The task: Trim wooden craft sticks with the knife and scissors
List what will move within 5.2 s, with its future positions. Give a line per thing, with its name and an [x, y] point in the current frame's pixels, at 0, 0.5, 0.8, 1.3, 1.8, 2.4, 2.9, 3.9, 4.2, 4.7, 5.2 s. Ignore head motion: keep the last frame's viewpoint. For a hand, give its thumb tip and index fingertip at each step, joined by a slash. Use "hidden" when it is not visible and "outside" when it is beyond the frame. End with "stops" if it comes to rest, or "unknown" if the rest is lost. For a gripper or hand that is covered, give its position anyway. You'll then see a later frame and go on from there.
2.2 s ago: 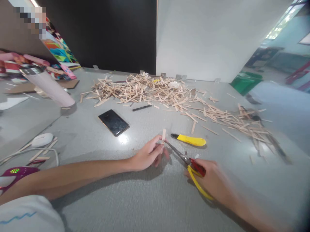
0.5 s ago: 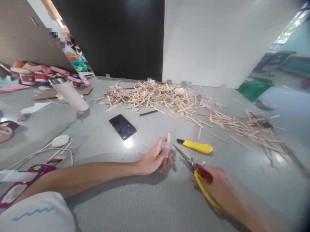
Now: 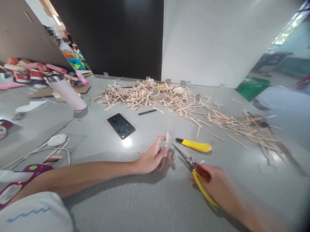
red and yellow scissors: [194, 168] [204, 170] [195, 177] [193, 180] [192, 180] [204, 163] [196, 173] [195, 184] [194, 186] [201, 178] [201, 180]
wooden craft stick: [167, 140] [164, 137] [167, 140] [170, 141] [170, 141] [178, 120] [178, 126] [171, 149] [172, 152] [194, 131] [187, 130]
left hand: [170, 146]/[169, 146] [167, 143]/[167, 142] [169, 147]/[169, 143] [171, 150]/[171, 144] [171, 151]/[171, 144] [175, 128]/[174, 124] [176, 124]/[171, 124] [182, 134]/[190, 136] [186, 137]/[193, 139] [196, 155]/[200, 145] [183, 144]/[195, 135]
right hand: [190, 174]/[199, 181] [207, 171]/[196, 184] [198, 175]/[196, 205] [194, 177]/[195, 210] [194, 176]/[197, 211] [207, 165]/[197, 186] [193, 187]/[197, 195] [189, 204]/[196, 208] [187, 206]/[200, 210] [192, 187]/[202, 199] [195, 190]/[198, 201]

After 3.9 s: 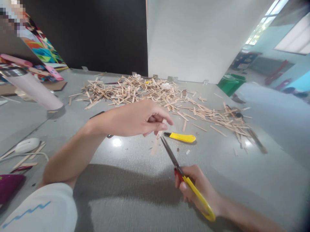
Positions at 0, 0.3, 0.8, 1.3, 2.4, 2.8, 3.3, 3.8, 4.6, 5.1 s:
red and yellow scissors: [180, 171] [180, 173] [186, 166] [186, 167] [184, 169] stops
wooden craft stick: [157, 142] [158, 144] [177, 124] [171, 123] [165, 132] [160, 129] [162, 134] [163, 135] [164, 134] [163, 131]
left hand: [167, 126]/[174, 129] [170, 129]/[177, 131] [179, 144]/[182, 136] [168, 136]/[178, 127] [161, 128]/[151, 136] [162, 130]/[148, 137] [165, 129]/[154, 138] [171, 131]/[150, 138] [169, 130]/[151, 139] [168, 130]/[152, 138]
right hand: [175, 188]/[182, 192] [173, 191]/[185, 193] [178, 174]/[187, 183] [180, 176]/[184, 185] [176, 174]/[188, 186] [175, 173]/[188, 185] [175, 173]/[186, 187] [175, 172]/[188, 189] [176, 172]/[190, 188] [173, 170]/[189, 191]

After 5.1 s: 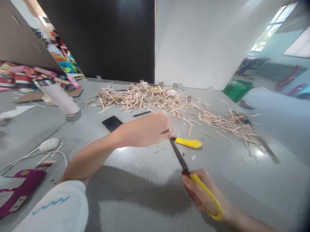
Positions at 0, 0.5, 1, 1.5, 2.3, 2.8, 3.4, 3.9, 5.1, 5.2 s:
left hand: [174, 134]/[159, 141] [174, 134]/[159, 137] [174, 133]/[159, 136] [160, 82]/[160, 109] [144, 95]/[143, 96] [175, 111]/[169, 119] [175, 131]/[171, 138] [174, 130]/[169, 138] [173, 134]/[168, 143] [172, 135]/[166, 144]
right hand: [179, 174]/[195, 197] [181, 173]/[195, 195] [181, 172]/[195, 195] [181, 170]/[194, 194] [179, 169]/[194, 192] [178, 168]/[194, 190] [179, 169]/[193, 192] [179, 173]/[190, 191] [179, 173]/[196, 201] [180, 172]/[195, 199]

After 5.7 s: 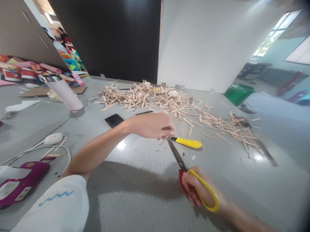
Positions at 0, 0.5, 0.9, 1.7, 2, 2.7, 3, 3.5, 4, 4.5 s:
red and yellow scissors: [185, 169] [182, 172] [183, 172] [188, 168] [188, 167] [187, 167] [187, 168] [193, 168] stops
wooden craft stick: [164, 139] [158, 143] [162, 142] [173, 118] [176, 119] [174, 111] [175, 110] [180, 120] [184, 125] [184, 125]
left hand: [174, 134]/[165, 142] [172, 145]/[158, 142] [172, 144]/[159, 142] [175, 111]/[170, 117] [172, 117]/[170, 116] [171, 112]/[175, 112] [169, 116]/[170, 112] [177, 129]/[179, 124] [182, 140]/[183, 133] [184, 137]/[184, 132]
right hand: [179, 171]/[190, 192] [174, 174]/[190, 190] [176, 173]/[191, 195] [184, 168]/[192, 193] [183, 168]/[191, 193] [182, 169]/[191, 193] [182, 168]/[190, 192] [194, 171]/[190, 191] [193, 171]/[189, 190] [192, 167]/[190, 190]

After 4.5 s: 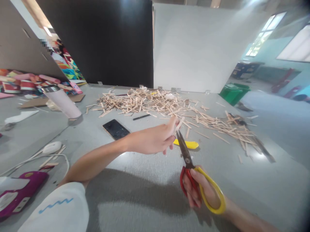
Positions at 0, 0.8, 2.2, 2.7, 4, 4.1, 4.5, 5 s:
red and yellow scissors: [190, 166] [181, 166] [184, 170] [185, 167] [182, 167] stops
wooden craft stick: [178, 126] [162, 121] [168, 127] stops
left hand: [178, 138]/[178, 134] [164, 137]/[163, 130] [167, 142]/[171, 133] [161, 139]/[165, 135] [162, 142]/[167, 136] stops
right hand: [188, 167]/[189, 190] [174, 169]/[184, 192] [177, 170]/[189, 202] [181, 167]/[187, 194] [178, 168]/[185, 194] [177, 168]/[184, 194] [179, 170]/[183, 195] [178, 170]/[184, 197]

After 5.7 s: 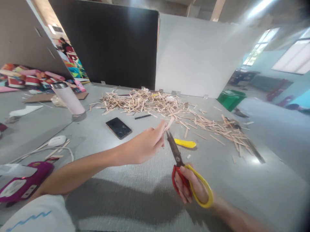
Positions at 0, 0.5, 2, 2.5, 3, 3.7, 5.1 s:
wooden craft stick: [169, 125] [170, 127] [169, 132] [169, 132] [169, 132] [170, 128] [170, 127]

